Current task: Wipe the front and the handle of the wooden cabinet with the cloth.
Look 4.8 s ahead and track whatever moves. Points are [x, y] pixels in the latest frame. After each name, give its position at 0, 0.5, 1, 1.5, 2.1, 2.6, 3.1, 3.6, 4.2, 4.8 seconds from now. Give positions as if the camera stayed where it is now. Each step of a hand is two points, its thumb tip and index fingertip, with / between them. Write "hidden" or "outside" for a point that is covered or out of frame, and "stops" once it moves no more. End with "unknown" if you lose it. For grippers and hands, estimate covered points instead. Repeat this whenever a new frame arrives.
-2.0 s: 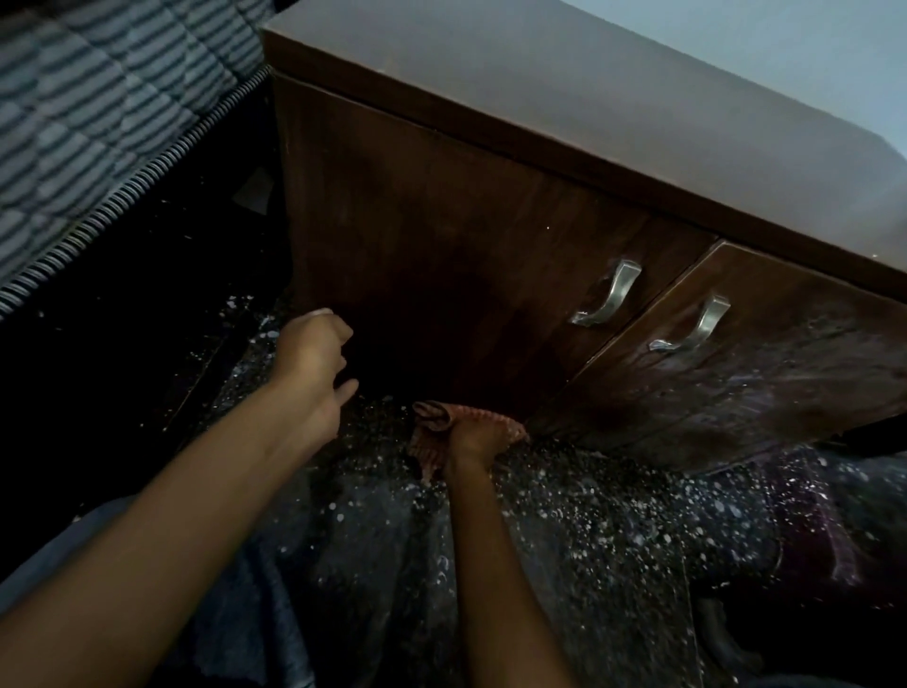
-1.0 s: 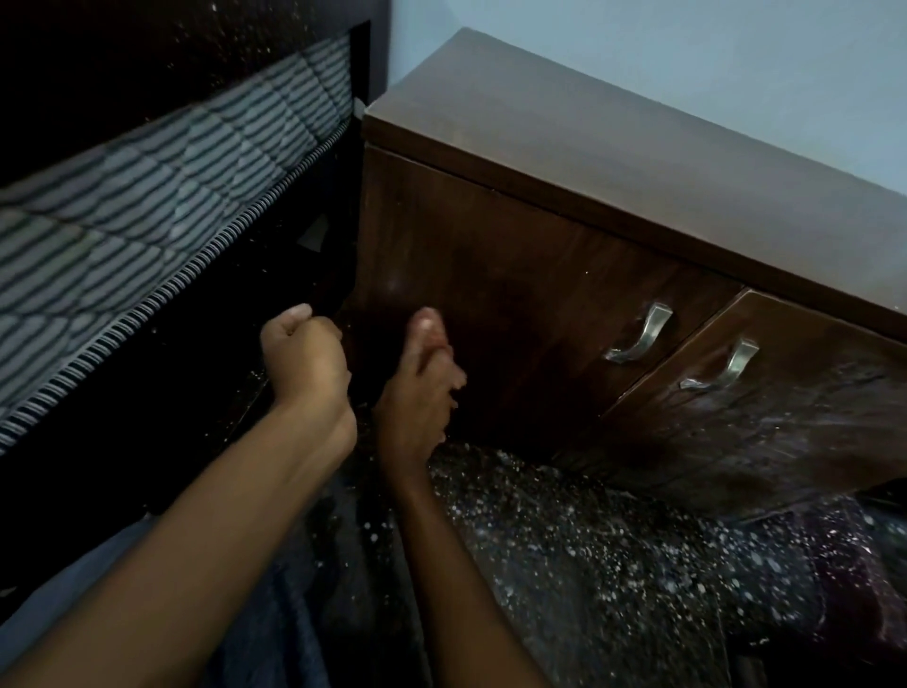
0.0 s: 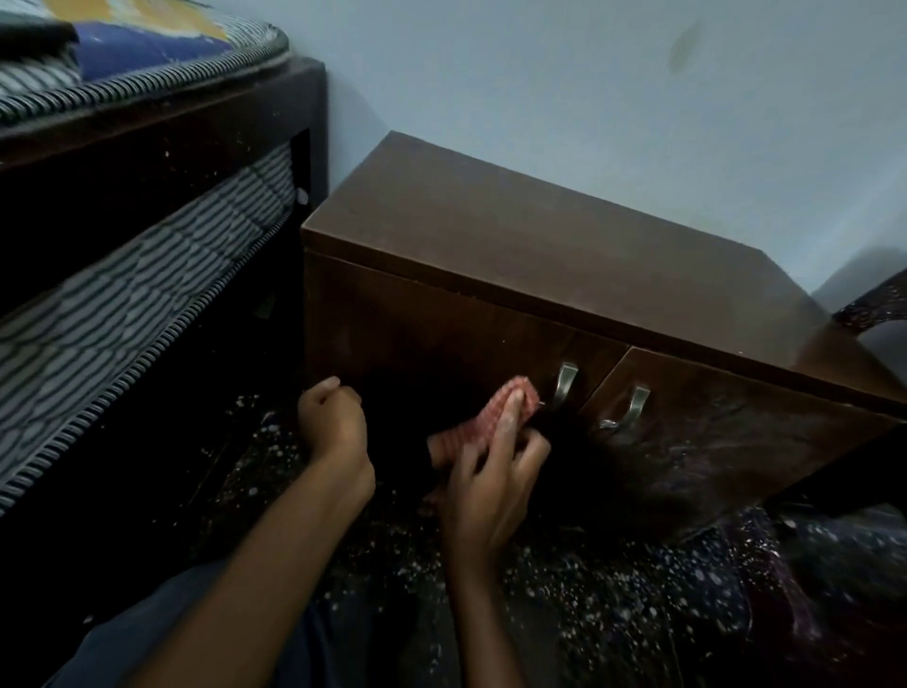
red checkered cloth: [485, 423] [398, 309] [462, 462] [566, 412] [558, 426] [566, 442] [490, 384] [478, 389] [482, 395] [542, 464]
left hand: [351, 398]/[352, 373] [290, 393]/[279, 367] [358, 433]/[348, 401] [464, 455]/[461, 416] [454, 446]/[457, 411] [437, 441]/[446, 412] [392, 409]/[388, 373] [394, 409]/[391, 373] [382, 407]/[384, 370] [438, 446]/[437, 409]
right hand: [479, 437]/[514, 387] [363, 360]/[388, 299] [424, 498]/[419, 474] [570, 429]/[578, 376] [554, 448]/[563, 394] [566, 463]/[575, 421] [499, 386]/[542, 354] [499, 395]/[546, 387] [503, 393]/[552, 384] [540, 471]/[561, 435]

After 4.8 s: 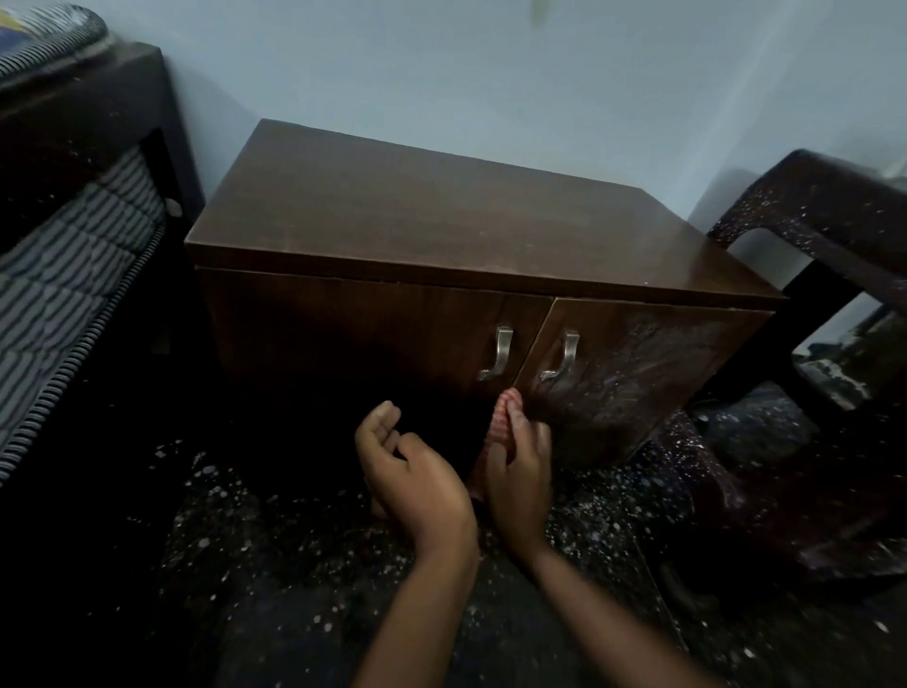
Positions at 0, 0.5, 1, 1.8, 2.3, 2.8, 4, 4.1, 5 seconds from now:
red checkered cloth: [499, 427] [640, 378] [572, 320] [728, 351] [661, 330] [624, 406] [585, 467] [576, 472] [578, 484]
left hand: [397, 438]/[387, 402] [526, 449]/[528, 431] [520, 456]/[537, 424] [526, 447]/[551, 430] [559, 380]/[582, 378] [547, 392]/[563, 362] [544, 395]/[562, 365] [541, 395]/[561, 365] [537, 401]/[558, 361]
right hand: [498, 433]/[509, 395] [651, 386]/[652, 331] [582, 336]/[558, 306] [730, 348]/[763, 323] [642, 355]/[656, 306] [632, 409]/[658, 383] [599, 449]/[605, 447] [591, 453]/[573, 446] [587, 456]/[593, 451]

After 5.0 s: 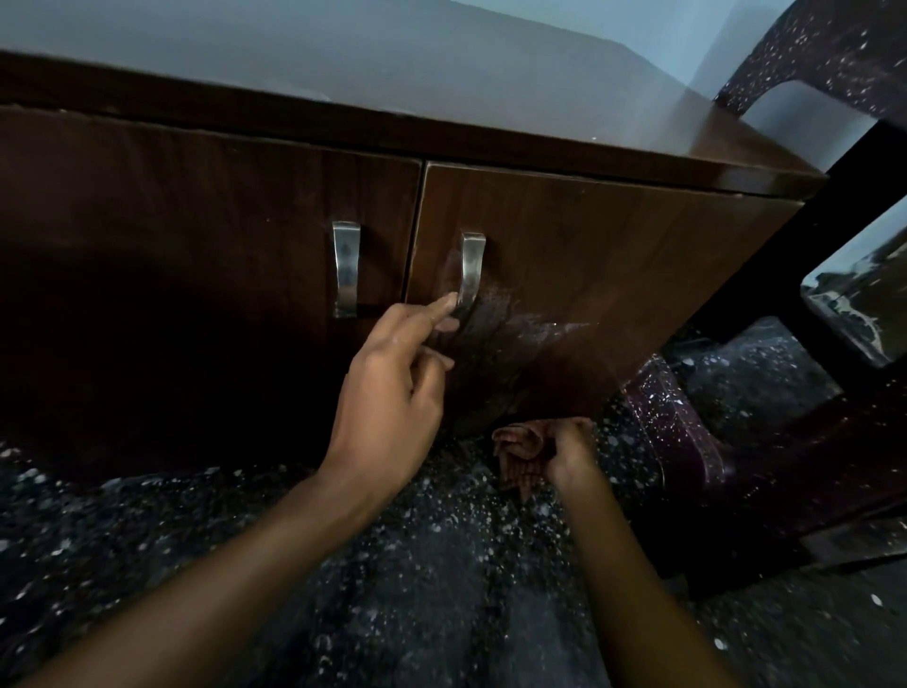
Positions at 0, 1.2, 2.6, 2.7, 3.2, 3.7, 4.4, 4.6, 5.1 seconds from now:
red checkered cloth: [531, 447] [528, 426] [507, 393] [546, 391] [523, 363] [525, 373] [496, 315] [505, 327] [490, 352]
left hand: [428, 348]/[460, 284] [413, 343]/[457, 284] [410, 337]/[457, 290] [411, 338]/[458, 291] [413, 338]/[461, 292] [432, 369]/[470, 326] [412, 392]/[439, 366] [418, 395]/[443, 373] [411, 433]/[433, 418]
right hand: [542, 414]/[552, 406] [544, 409]/[591, 408] [493, 388]/[525, 352] [535, 368]/[559, 347] [498, 363]/[506, 333] [510, 380]/[541, 339] [504, 341]/[510, 283] [503, 345]/[479, 302] [495, 384]/[478, 333]

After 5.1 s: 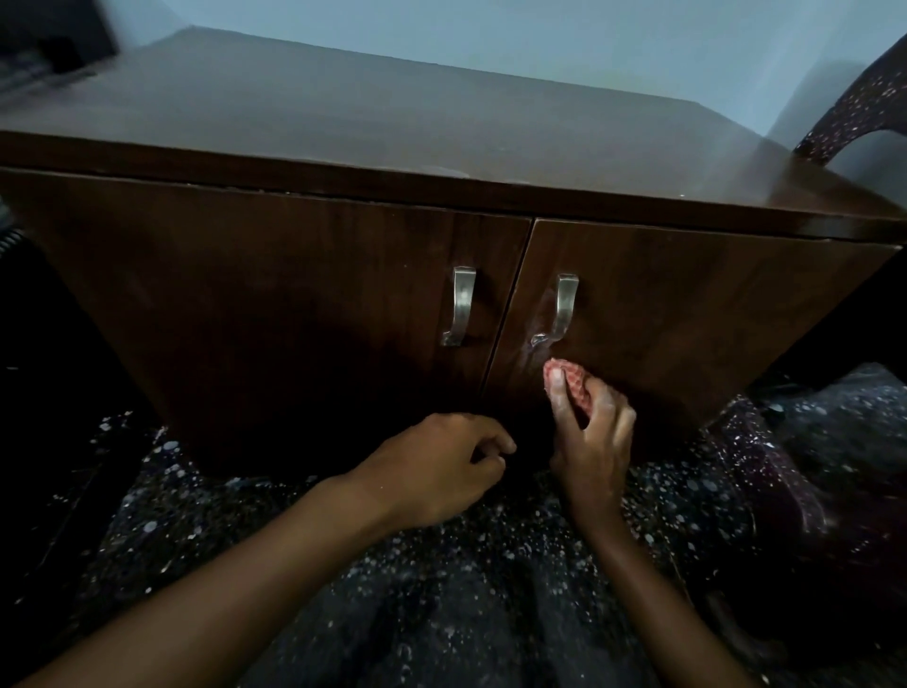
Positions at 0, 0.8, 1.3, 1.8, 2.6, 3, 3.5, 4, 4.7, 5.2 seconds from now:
red checkered cloth: [572, 383] [551, 373] [531, 405] [510, 407] [567, 449] [510, 441] [608, 457] [575, 447] [512, 425] [508, 434]
left hand: [507, 450]/[523, 439] [485, 443]/[499, 437] [466, 440]/[483, 447] [478, 446]/[489, 448] [462, 499]/[456, 494] [439, 503]/[426, 509] [440, 505]/[442, 493] [420, 505]/[422, 487] [410, 503]/[414, 490] [426, 499]/[425, 491]
right hand: [575, 414]/[563, 364] [569, 394]/[534, 356] [540, 421]/[493, 396] [515, 426]/[479, 401] [576, 476]/[538, 451] [496, 471]/[471, 450] [569, 492]/[546, 465] [565, 476]/[540, 455] [524, 441]/[483, 424] [514, 452]/[481, 427]

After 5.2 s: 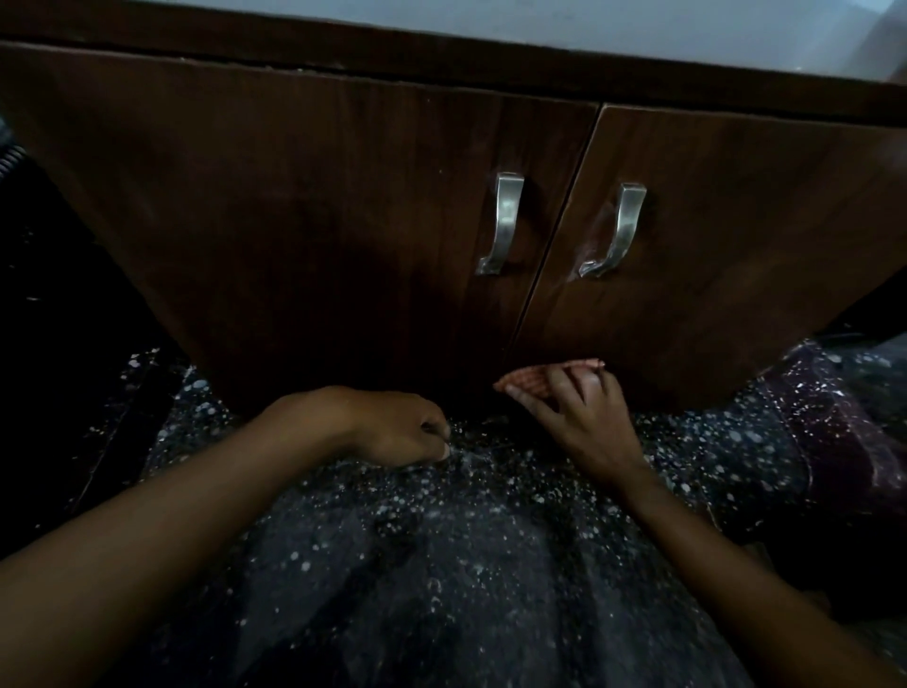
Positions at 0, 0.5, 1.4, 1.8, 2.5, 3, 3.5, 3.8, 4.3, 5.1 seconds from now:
red checkered cloth: [541, 379] [549, 327] [519, 290] [529, 298] [637, 281] [632, 287] [500, 352] [508, 297] [497, 283] [487, 350]
left hand: [457, 441]/[455, 434] [490, 409]/[488, 396] [421, 428]/[415, 420] [425, 442]/[417, 432] [443, 455]/[437, 443] [474, 456]/[467, 448] [439, 420]/[440, 418] [450, 316]/[465, 332] [481, 273]/[478, 266] [426, 323]/[450, 360]
right hand: [547, 398]/[513, 371] [563, 343]/[569, 285] [499, 291]/[614, 221] [507, 316]/[601, 238] [666, 313]/[634, 241] [648, 297]/[626, 235] [500, 373]/[555, 275] [510, 303]/[590, 247] [535, 285]/[591, 253] [515, 334]/[547, 294]

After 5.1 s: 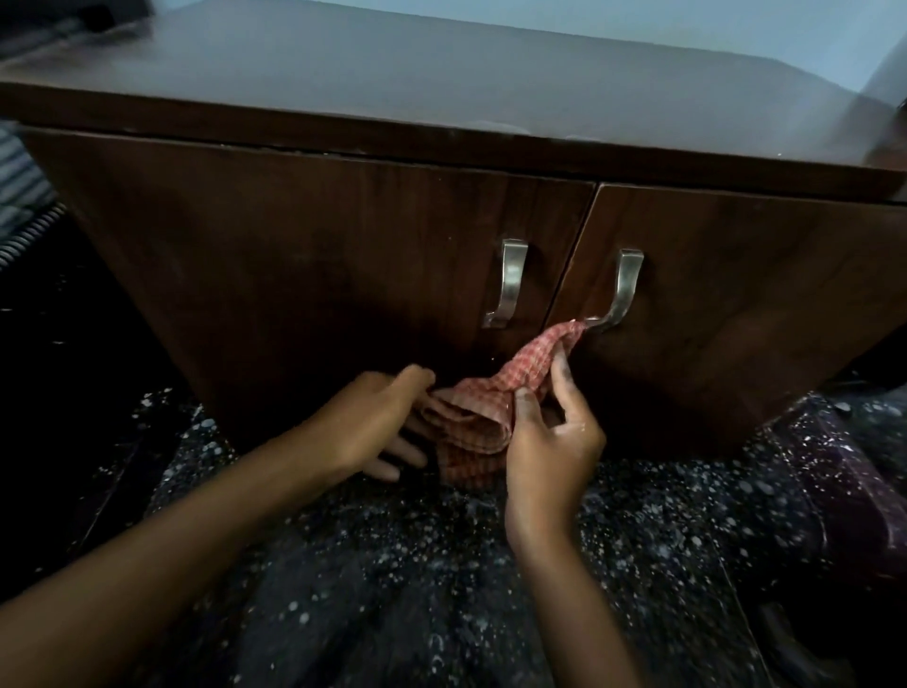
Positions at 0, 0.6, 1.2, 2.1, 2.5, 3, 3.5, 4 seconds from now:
red checkered cloth: [493, 400] [428, 386] [718, 440] [431, 396] [481, 450] [493, 436] [506, 421] [588, 454]
left hand: [435, 374]/[457, 410] [422, 491]/[407, 480] [417, 520]/[411, 488] [341, 508]/[347, 473] [356, 504]/[356, 470] [368, 496]/[370, 474] [373, 504]/[373, 471] [392, 506]/[389, 475]
right hand: [521, 384]/[552, 345] [436, 423]/[417, 374] [716, 464]/[734, 446] [438, 423]/[422, 377] [431, 482]/[413, 451] unknown

